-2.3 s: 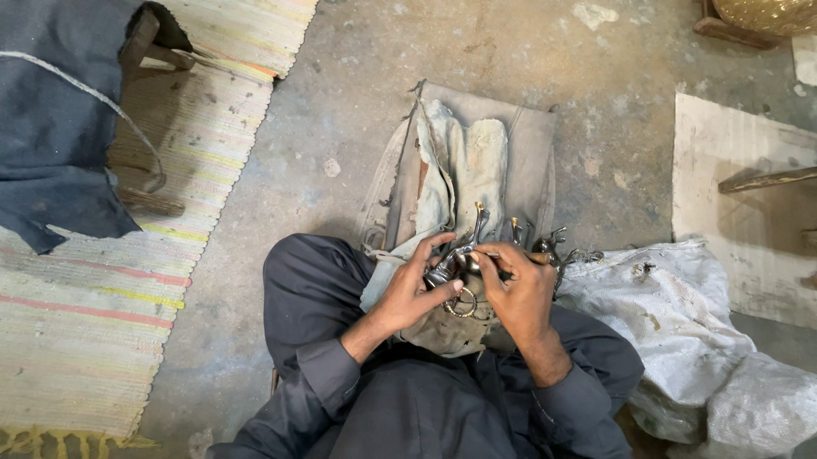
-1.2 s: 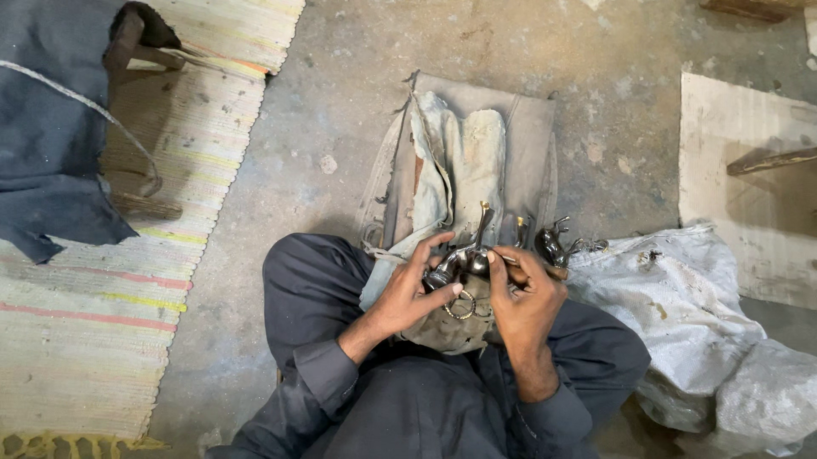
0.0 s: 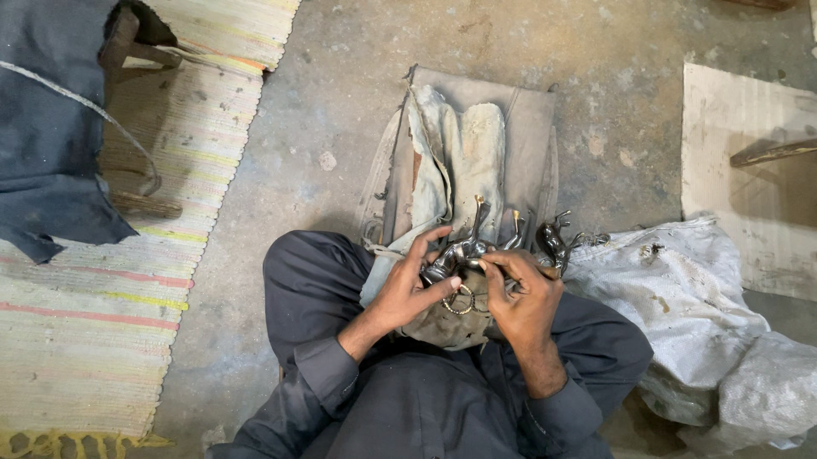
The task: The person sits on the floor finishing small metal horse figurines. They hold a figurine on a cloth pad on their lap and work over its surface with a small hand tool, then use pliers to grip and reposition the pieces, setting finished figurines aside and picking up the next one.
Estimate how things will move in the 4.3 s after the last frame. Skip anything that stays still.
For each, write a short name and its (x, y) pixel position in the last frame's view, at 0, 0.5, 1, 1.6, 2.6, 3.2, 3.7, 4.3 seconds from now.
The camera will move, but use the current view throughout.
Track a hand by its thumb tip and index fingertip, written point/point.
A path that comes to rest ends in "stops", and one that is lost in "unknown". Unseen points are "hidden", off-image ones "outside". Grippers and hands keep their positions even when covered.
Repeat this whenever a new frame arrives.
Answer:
dark metal animal figurine with curled horns: (470, 254) (472, 249) (470, 243) (469, 244) (469, 243) (456, 237) (454, 233) (450, 233)
thin metal scraping tool: (503, 266) (507, 266) (486, 266) (486, 267) (487, 275) (476, 305) (513, 278) (524, 283)
left hand: (457, 283)/(448, 227) (461, 283)/(447, 220) (462, 298)/(444, 227) (463, 298)/(446, 227) (460, 289)/(444, 226) (440, 291)/(423, 225) (449, 305)/(424, 240) (421, 261)/(429, 238)
right hand: (487, 264)/(488, 253) (495, 263)/(501, 256) (475, 261)/(479, 255) (474, 264)/(477, 258) (475, 271)/(478, 267) (454, 302)/(447, 306) (494, 271)/(494, 265) (506, 284)/(520, 254)

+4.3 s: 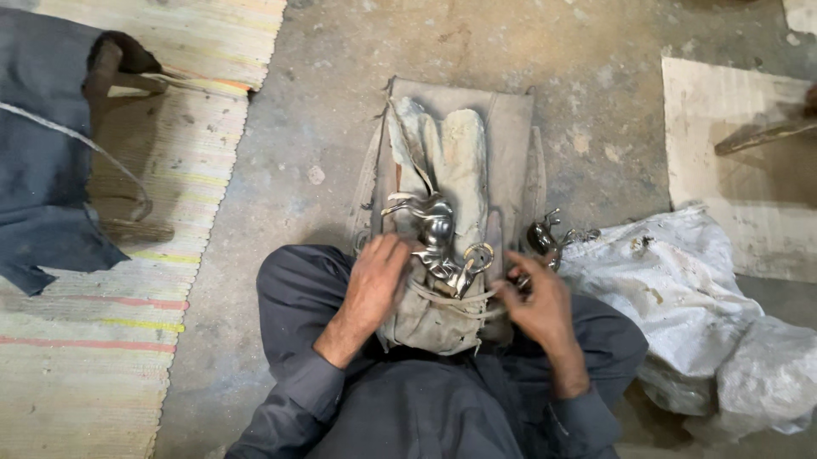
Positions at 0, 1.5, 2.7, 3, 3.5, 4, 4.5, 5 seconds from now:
dark metal animal figurine with curled horns: (439, 238) (443, 253) (454, 253) stops
thin metal scraping tool: (517, 283) hidden (415, 224) (403, 171) (341, 221) (352, 216) (363, 211) (363, 211)
long two-pronged metal pliers: hidden hidden (464, 322) (461, 318) (460, 316) (478, 320) (506, 262) (508, 265)
left hand: (411, 268)/(418, 245) (407, 293)/(427, 272) (399, 204)/(404, 188) (389, 145)/(393, 127) (345, 173)/(344, 164) (356, 179)/(355, 160) (464, 262)/(448, 215) (463, 267)/(450, 222)
right hand: (499, 285)/(510, 254) (508, 217)/(510, 212) (474, 313)/(461, 324) (471, 315)/(466, 332) (469, 317)/(463, 331) (489, 325)/(478, 331) (501, 277)/(505, 249) (507, 271)/(508, 256)

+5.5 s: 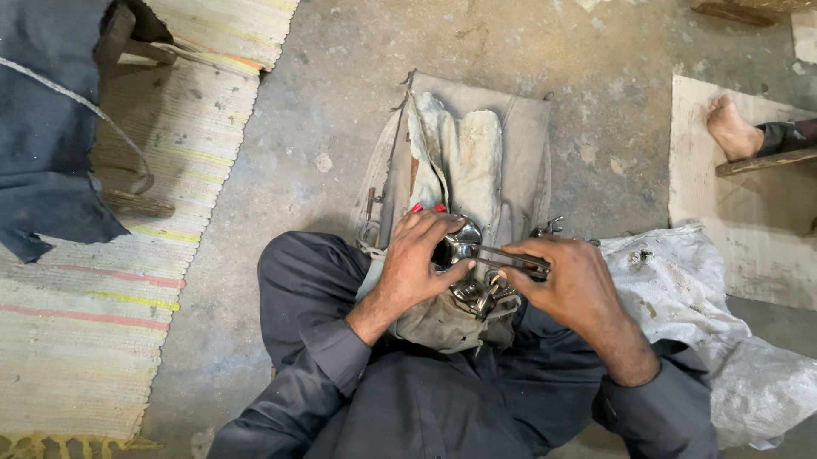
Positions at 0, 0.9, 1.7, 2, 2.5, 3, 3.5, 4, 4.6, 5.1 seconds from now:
long two-pronged metal pliers: (511, 260) (482, 249) hidden hidden hidden (470, 233) (479, 248) (481, 254) (485, 262) (473, 240)
left hand: (470, 264)/(460, 223) (445, 260)/(468, 252) (472, 262)/(462, 218) (472, 260)/(459, 221) (471, 260)/(460, 220) (439, 253)/(460, 224) (434, 254)/(460, 224) (434, 253)/(461, 222) (432, 254)/(459, 222) (427, 253)/(453, 219)
right hand: (506, 275)/(508, 250) (506, 274)/(495, 265) (483, 248)/(485, 238) (484, 244)/(486, 235) (480, 243)/(478, 236) (496, 251)/(482, 246) (490, 257)/(483, 240) (470, 281)/(473, 277) (500, 278)/(488, 257) (492, 236)/(486, 229)

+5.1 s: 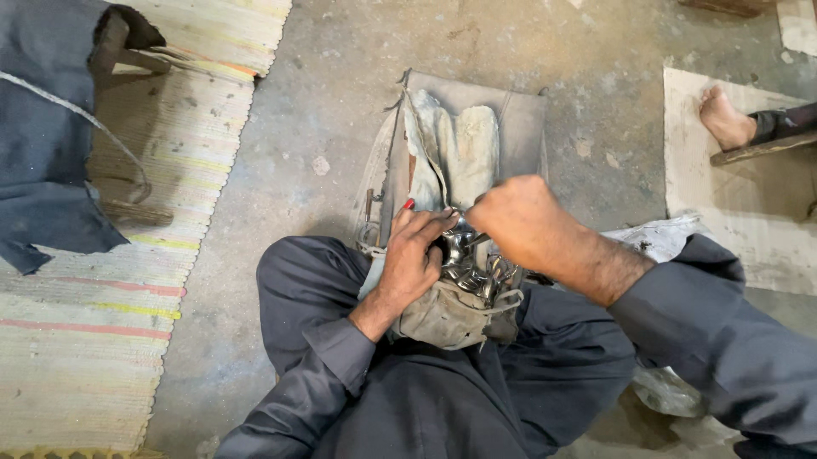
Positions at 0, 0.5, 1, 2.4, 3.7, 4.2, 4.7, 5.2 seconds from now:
dark metal animal figurine with curled horns: (460, 252) (460, 255) (459, 249) (459, 250) (458, 246) (459, 259) (454, 260) (447, 276)
long two-pronged metal pliers: (475, 236) (482, 229) (490, 221) (463, 218) (466, 215) hidden hidden hidden
left hand: (429, 251)/(454, 216) (439, 247)/(447, 218) (462, 258)/(457, 217) (462, 257)/(454, 217) (464, 258)/(452, 211) (456, 262)/(452, 224) (450, 266)/(444, 229) (441, 270)/(435, 234)
right hand: (494, 231)/(487, 224) (477, 236)/(460, 221) (500, 234)/(488, 215) (472, 214)/(471, 212) (485, 209)/(470, 208) (464, 219)/(466, 211) (453, 217)/(456, 205) (447, 227)/(449, 213)

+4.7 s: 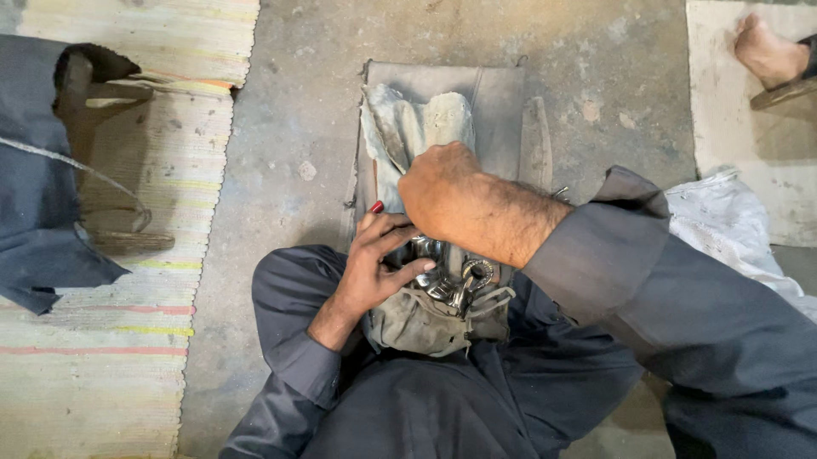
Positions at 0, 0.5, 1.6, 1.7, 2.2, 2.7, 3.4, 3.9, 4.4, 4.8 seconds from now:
dark metal animal figurine with curled horns: (434, 260) (429, 277) (440, 254) (441, 253) (440, 251) stops
long two-pronged metal pliers: hidden hidden (446, 228) hidden hidden hidden (451, 221) (460, 219) (454, 210) (487, 227)
left hand: (431, 267)/(421, 229) (423, 271)/(414, 235) (440, 260)/(438, 220) (442, 259)/(438, 218) (446, 256)/(439, 217) (446, 256)/(431, 213) (447, 256)/(442, 219) stops
right hand: (429, 216)/(432, 202) (421, 227)/(423, 212) (462, 222)/(446, 218) (461, 220)/(446, 219) (461, 219)/(448, 217) (461, 220)/(455, 216) (482, 223)/(472, 218) (483, 217)/(456, 208) (466, 190)/(451, 191) (447, 192)/(443, 189)

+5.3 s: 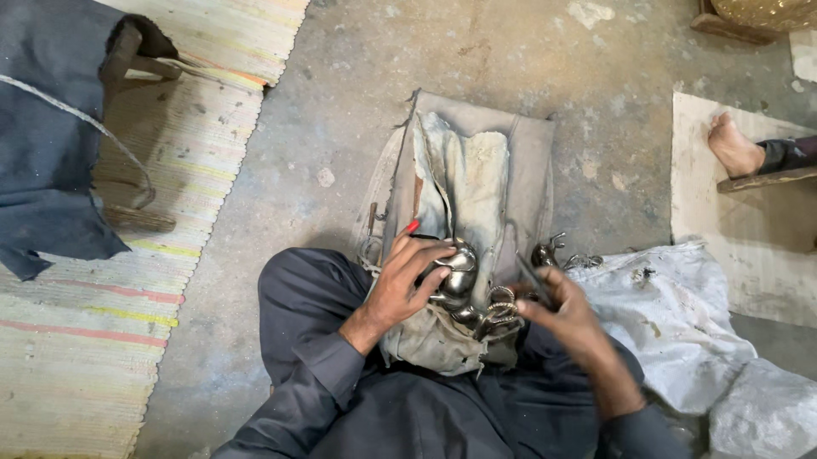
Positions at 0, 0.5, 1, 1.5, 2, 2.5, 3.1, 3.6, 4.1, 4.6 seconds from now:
dark metal animal figurine with curled horns: (454, 273) (445, 280) (441, 271) (421, 278) (407, 291) (408, 293) stops
long two-pronged metal pliers: (535, 282) (528, 304) (508, 305) (511, 292) (481, 293) (481, 292) (471, 267) (466, 260) (455, 257) (447, 277)
left hand: (447, 272)/(450, 250) (431, 266)/(432, 244) (464, 332)/(471, 272) (381, 305)/(388, 236) (375, 276)/(379, 261) (376, 277)/(380, 262) (385, 284)/(385, 268) stops
right hand: (517, 304)/(520, 283) (498, 319)/(512, 303) (479, 313)/(493, 305) (494, 301)/(488, 279) (475, 307)/(482, 282) (474, 303)/(479, 277) (471, 282)/(466, 259) (471, 275)/(464, 255) (468, 271)/(459, 253) (466, 285)/(454, 273)

